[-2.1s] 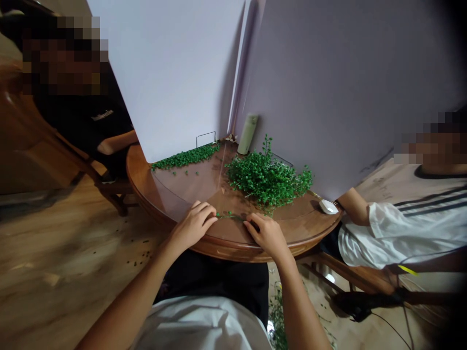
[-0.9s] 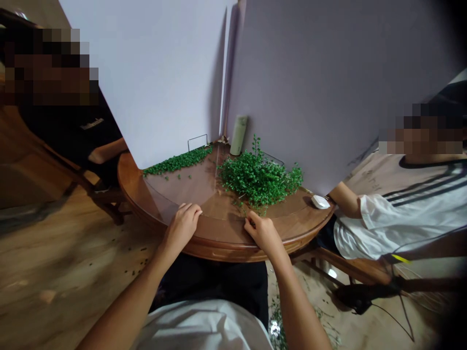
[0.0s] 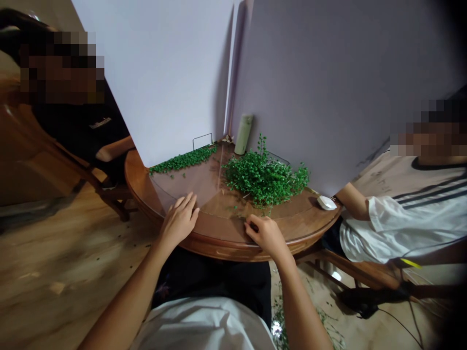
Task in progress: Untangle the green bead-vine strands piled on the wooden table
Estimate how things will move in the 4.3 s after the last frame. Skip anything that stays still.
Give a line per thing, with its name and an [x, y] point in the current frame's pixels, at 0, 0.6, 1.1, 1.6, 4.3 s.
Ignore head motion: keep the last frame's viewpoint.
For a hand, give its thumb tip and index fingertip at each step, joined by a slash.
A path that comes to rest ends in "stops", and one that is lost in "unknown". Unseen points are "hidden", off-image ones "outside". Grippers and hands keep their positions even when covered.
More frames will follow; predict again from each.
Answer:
short green vine sprig: [240, 213] [236, 225] [234, 224] [242, 220] hidden
left hand: [197, 209]/[198, 197] [227, 229]/[226, 234] [218, 219]/[217, 225] [197, 208]/[202, 208] [188, 216]/[192, 204]

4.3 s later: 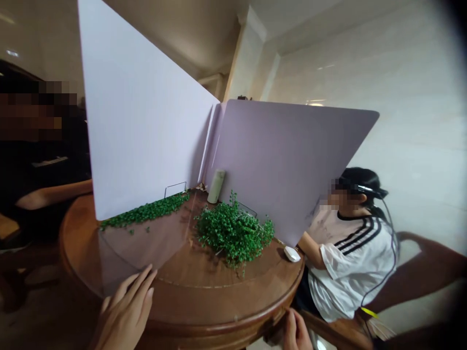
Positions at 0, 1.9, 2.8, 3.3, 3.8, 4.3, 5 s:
branched green vine sprig: hidden [266, 164] [243, 152] [209, 303] [200, 312] [209, 345] outside
left hand: [149, 291]/[157, 271] [146, 290]/[159, 276] [150, 292]/[155, 276] [191, 316]/[202, 309] [196, 304]/[198, 321] [202, 338]/outside outside

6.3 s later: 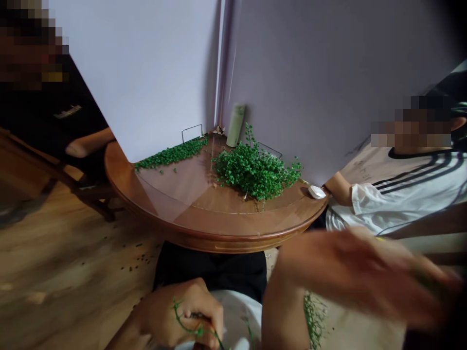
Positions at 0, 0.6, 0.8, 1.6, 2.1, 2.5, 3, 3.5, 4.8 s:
branched green vine sprig: [215, 332] [220, 328] [223, 327] [220, 344] [229, 349] [224, 347] [219, 333] [223, 326] [216, 257]
left hand: [221, 343]/outside [221, 330]/[207, 341] [221, 327]/[207, 340] [207, 331]/outside [218, 339]/outside [215, 338]/outside [201, 335]/[196, 349] [200, 330]/[199, 345] [198, 256]/[197, 278]

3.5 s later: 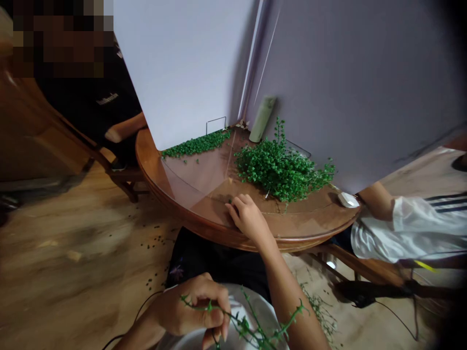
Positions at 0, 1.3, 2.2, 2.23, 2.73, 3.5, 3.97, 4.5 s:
branched green vine sprig: [244, 325] [237, 253] [247, 276] [246, 279] [225, 265] [231, 266] [242, 249] [266, 252]
left hand: [222, 324]/[218, 336] [221, 249]/[218, 270] [226, 272]/[219, 297] [221, 277]/[215, 304] [206, 264]/[201, 290] [216, 263]/[213, 285] [226, 239]/[226, 254] [228, 239]/[236, 241]
right hand: [228, 205]/[229, 208] [241, 241]/[231, 247] [248, 254]/[250, 262] [251, 252]/[253, 260] [331, 266]/[323, 262] [268, 207]/[261, 186] [278, 256]/[259, 246] [332, 250]/[331, 244]

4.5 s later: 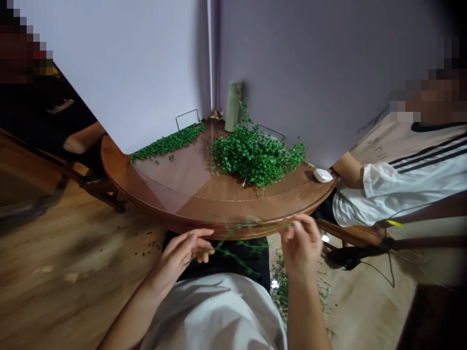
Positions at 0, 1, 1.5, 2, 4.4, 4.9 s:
tangled bunch of green bead vines: [255, 157] [255, 157] [255, 157] [255, 157] [258, 97] [287, 87]
left hand: [198, 233]/[211, 233] [213, 251]/[215, 246] [200, 242]/[202, 240] [196, 243]/[204, 241] unknown

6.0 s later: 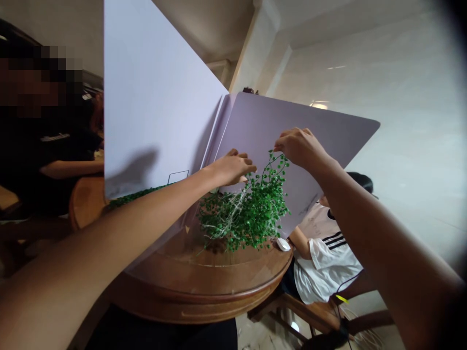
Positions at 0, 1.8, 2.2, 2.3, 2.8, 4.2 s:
tangled bunch of green bead vines: [250, 211] [248, 183] [252, 182] [252, 181] [262, 190] [254, 249]
left hand: [244, 177]/[252, 173] [170, 143]/[169, 146] [164, 145]/[163, 147] [163, 144]/[162, 146] [169, 148]/[166, 151] [209, 208]/[207, 213]
right hand: [278, 145]/[276, 154] [327, 168]/[316, 170] [335, 169]/[324, 172] [336, 171]/[327, 173] [354, 182]/[341, 184] [221, 229]/[223, 220]

